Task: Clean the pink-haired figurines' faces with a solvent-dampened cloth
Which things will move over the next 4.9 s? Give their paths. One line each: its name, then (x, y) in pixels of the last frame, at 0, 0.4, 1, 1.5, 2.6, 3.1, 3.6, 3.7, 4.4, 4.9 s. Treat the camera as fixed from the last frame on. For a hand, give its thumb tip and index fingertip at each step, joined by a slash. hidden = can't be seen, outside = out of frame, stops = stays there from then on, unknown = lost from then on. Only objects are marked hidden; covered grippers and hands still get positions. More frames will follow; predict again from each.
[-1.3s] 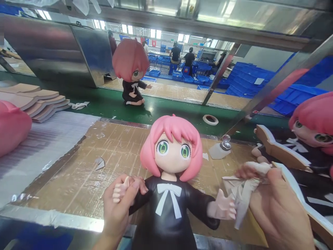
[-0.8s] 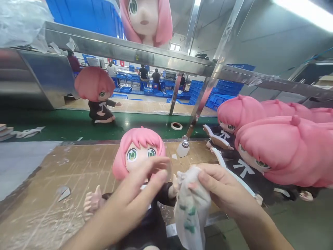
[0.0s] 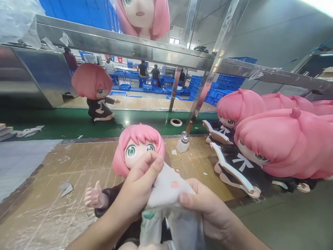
pink-haired figurine in black dress: (136, 174) (136, 174) (136, 174) (139, 172) (138, 164) stops
white cleaning cloth: (169, 205) (188, 191) (189, 140) (187, 141) (153, 166) (151, 169) (155, 167) (149, 167) (158, 167) (154, 165)
left hand: (166, 155)/(159, 170) (176, 188)/(184, 194) unknown
right hand: (180, 199)/(166, 201) (195, 182)/(176, 170) (184, 146)/(187, 141) (185, 149)/(187, 144) (155, 168)/(158, 171) (155, 169)/(156, 173) (155, 168)/(159, 171) (153, 168)/(157, 171) (158, 166)/(162, 169) (155, 164)/(160, 168)

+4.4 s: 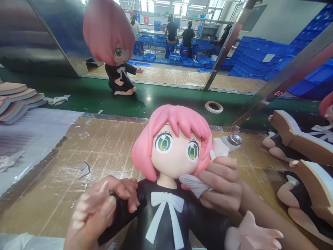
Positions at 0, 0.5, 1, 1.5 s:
white cleaning cloth: (196, 185) (190, 183) (189, 174) (187, 179)
left hand: (112, 197)/(123, 198) (114, 190)/(122, 196) (113, 196)/(122, 204) (116, 192)/(124, 200)
right hand: (198, 186)/(203, 190) (195, 185)/(199, 189) (194, 174)/(195, 183) (196, 182)/(194, 185)

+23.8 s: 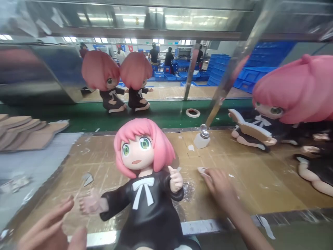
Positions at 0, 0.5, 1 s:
white cleaning cloth: (203, 172) (201, 192) outside

